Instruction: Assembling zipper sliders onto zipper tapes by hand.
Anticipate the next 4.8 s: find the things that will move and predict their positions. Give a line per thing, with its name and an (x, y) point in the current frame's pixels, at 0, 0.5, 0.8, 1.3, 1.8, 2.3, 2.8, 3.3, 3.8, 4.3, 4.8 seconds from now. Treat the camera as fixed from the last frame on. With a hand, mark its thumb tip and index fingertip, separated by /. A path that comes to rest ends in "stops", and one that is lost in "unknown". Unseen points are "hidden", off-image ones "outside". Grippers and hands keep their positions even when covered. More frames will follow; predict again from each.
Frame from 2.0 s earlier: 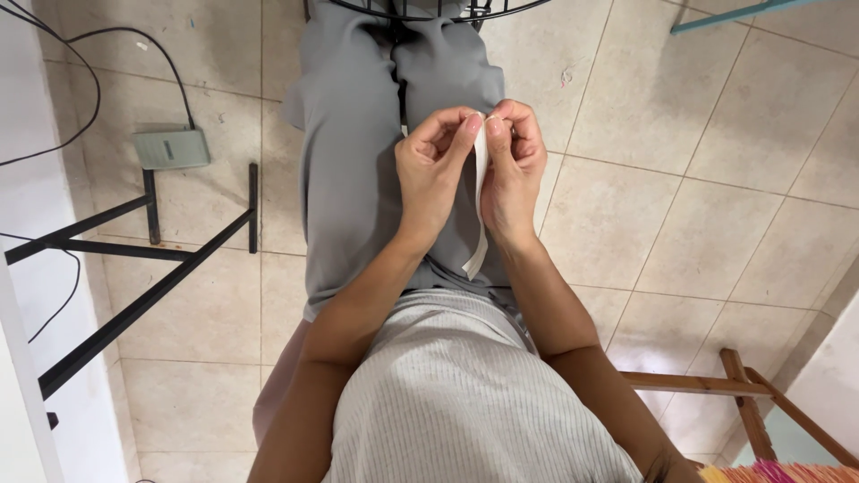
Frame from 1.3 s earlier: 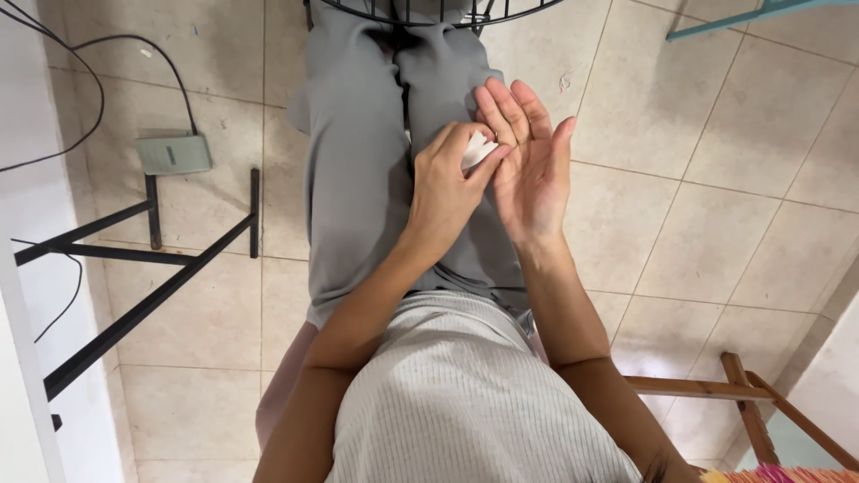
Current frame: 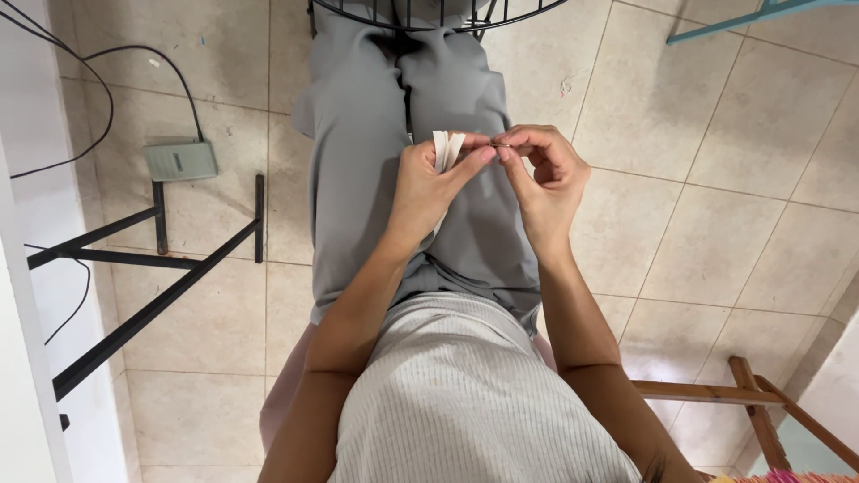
cream zipper tape: (447, 153) (451, 156) (454, 162) (459, 140) (499, 176) (494, 194) (504, 201) (504, 189) (504, 195) (504, 191) (508, 227)
small metal zipper slider: (495, 145) (496, 146) (500, 148) (517, 146) (518, 157) (511, 180) (510, 188) (515, 183) (513, 188) (507, 202) (500, 219)
left hand: (485, 147)/(489, 141) (490, 152)/(491, 136) (491, 153)/(494, 137) (471, 144)/(486, 111) (503, 185)/(509, 187) (504, 194)/(503, 200) (506, 204)/(502, 204) (503, 194)/(512, 187) (501, 197)/(503, 206) (502, 192)/(509, 194) (506, 212)/(524, 182)
right hand: (502, 147)/(508, 139) (499, 151)/(506, 144) (504, 149)/(509, 141) (525, 144)/(528, 138) (525, 160)/(533, 153) (518, 179)/(524, 171) (515, 185)/(521, 177) (516, 187)/(528, 178) (517, 187)/(524, 184) (517, 187)/(524, 178) (505, 222)/(523, 216)

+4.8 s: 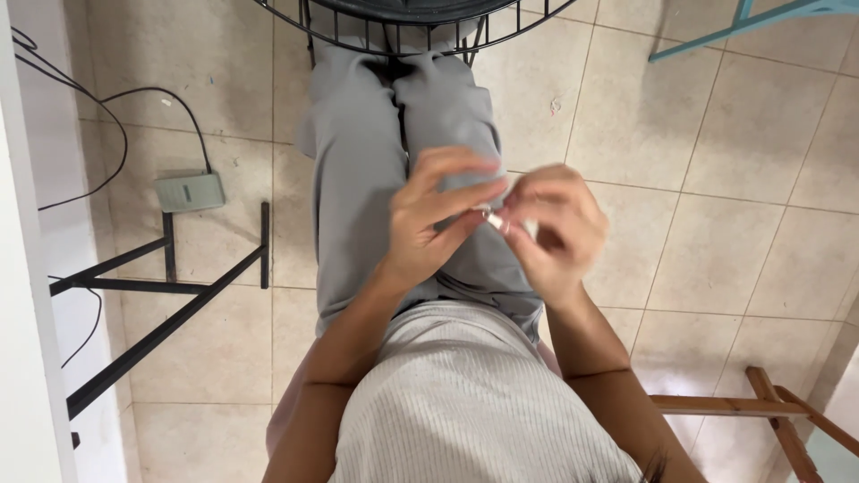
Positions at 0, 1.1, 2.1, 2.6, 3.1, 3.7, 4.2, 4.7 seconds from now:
cream zipper tape: (494, 221) (490, 231) (468, 230) (471, 229) (474, 229) (473, 226) (468, 225) (467, 219)
small metal zipper slider: (486, 213) (489, 197) (482, 194) (479, 192) (481, 187) (485, 190) (484, 195) (478, 187)
left hand: (491, 207)/(505, 176) (479, 199)/(476, 193) (473, 198)/(474, 190) (474, 197)/(466, 190) (473, 194)/(471, 189) (477, 194)/(470, 187) (476, 194)/(468, 188) (470, 186)/(462, 181)
right hand: (491, 217)/(506, 209) (492, 201)/(498, 195) (485, 207)/(480, 195) (489, 198)/(491, 191) (492, 192)/(494, 188) (490, 197)/(493, 193) (489, 207)/(492, 206) (483, 208)/(489, 196)

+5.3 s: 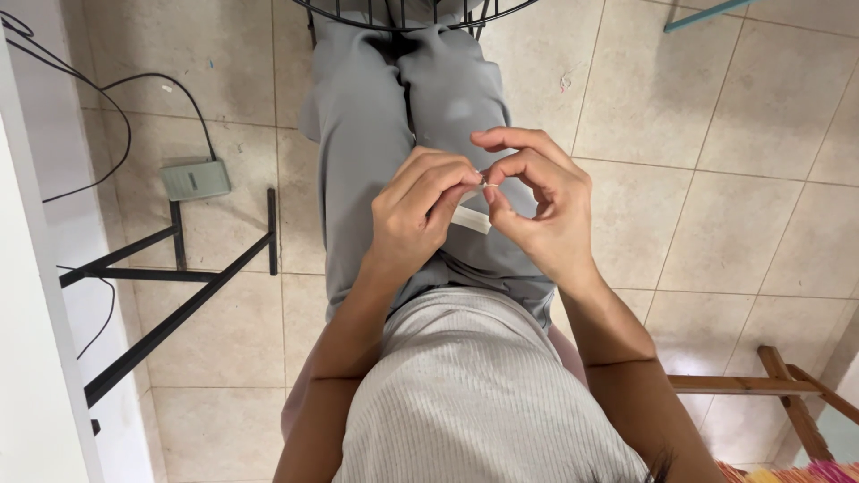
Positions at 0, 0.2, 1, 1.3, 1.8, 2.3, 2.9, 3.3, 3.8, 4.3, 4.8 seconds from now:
right hand: (489, 194)/(487, 187) (489, 195)/(486, 188) (477, 189)/(483, 178) (478, 191)/(485, 181) (483, 193)/(486, 187) (475, 194)/(481, 191) (472, 199)/(480, 175) (468, 195)/(473, 185) (476, 196)/(477, 188) (470, 191)/(471, 183) (474, 187)/(479, 177)

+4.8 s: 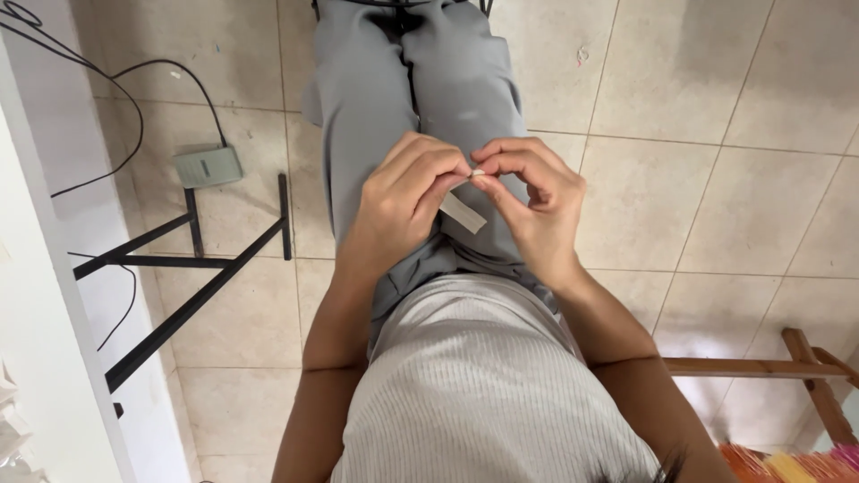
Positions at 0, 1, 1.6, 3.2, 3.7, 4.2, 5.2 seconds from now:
cream zipper tape: (459, 208) (463, 214) (464, 178) (491, 113) hidden hidden outside
left hand: (463, 174)/(458, 168) (470, 182)/(471, 175) (483, 183)/(484, 168) (492, 136)/(495, 99) (562, 21)/outside outside outside
right hand: (476, 179)/(480, 168) (481, 178)/(482, 175) (496, 166)/(494, 157) (518, 44)/(525, 42) unknown

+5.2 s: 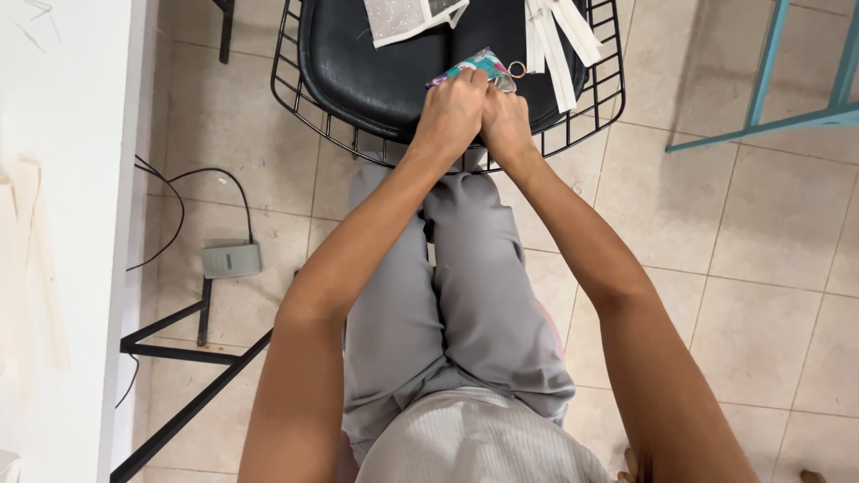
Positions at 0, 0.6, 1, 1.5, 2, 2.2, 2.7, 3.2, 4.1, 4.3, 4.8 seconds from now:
turquoise floral pouch: (475, 72) (470, 73) (442, 64) (442, 64) (442, 64) (442, 64) (442, 64) hidden hidden hidden hidden
cream zipper tape: hidden hidden hidden hidden hidden hidden (422, 330) (445, 302) (444, 294) (449, 304) (445, 295)
left hand: (475, 94)/(477, 85) (478, 96)/(472, 85) (196, 161)/(185, 155) (10, 186)/outside outside outside (403, 285)/(403, 272) (450, 287)/(448, 282) (446, 273)/(449, 267) (457, 278)/(459, 269) (444, 270)/(449, 258)
right hand: (474, 107)/(475, 101) (500, 107)/(505, 103) (517, 170)/(521, 168) (493, 207)/(494, 198) (486, 229)/(482, 211) (492, 232)/(487, 215) (418, 276)/(419, 260) (464, 282)/(467, 275) (500, 237)/(486, 239) (500, 241)/(479, 242) (472, 262)/(461, 247)

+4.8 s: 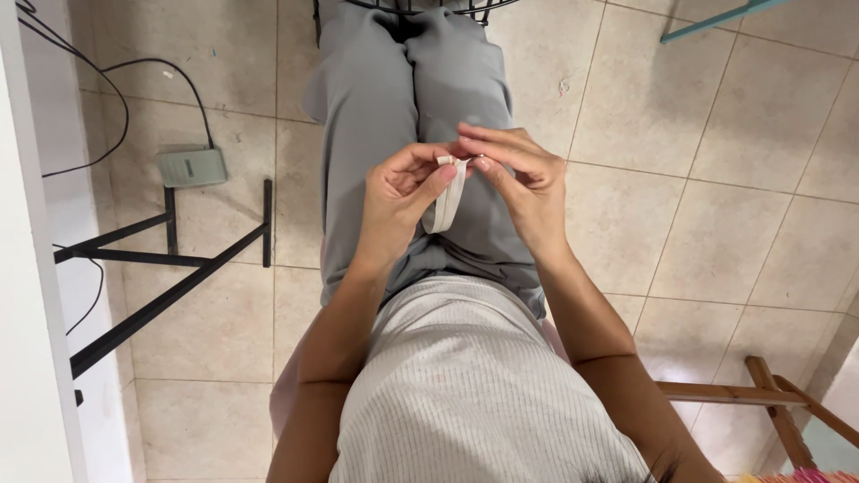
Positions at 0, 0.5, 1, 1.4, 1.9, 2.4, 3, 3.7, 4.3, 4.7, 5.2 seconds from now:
cream zipper tape: (448, 197) (454, 194) (452, 199) (455, 193) (466, 194) (474, 189) (449, 203) (465, 199) (432, 210) (473, 195) (497, 192)
small metal zipper slider: (474, 157) (492, 156) (485, 163) (480, 169) (489, 165) (499, 166) (498, 183) (488, 184) (480, 186) (480, 204) (490, 197)
left hand: (448, 170)/(453, 157) (454, 177)/(461, 169) (451, 176)/(458, 171) (454, 180)/(458, 173) (467, 188)/(470, 180) (470, 189)/(471, 180) (472, 191)/(470, 183) (470, 191)/(471, 184) (470, 186)/(470, 178) (475, 207)/(475, 196) (486, 197)/(485, 185)
right hand: (479, 159)/(467, 142) (498, 163)/(506, 154) (487, 172)/(486, 164) (487, 174)/(496, 166) (495, 167)/(501, 159) (506, 168)/(505, 169) (509, 189)/(511, 181) (505, 192)/(497, 176) (485, 188)/(497, 180) (497, 200)/(508, 182) (497, 196)/(503, 187)

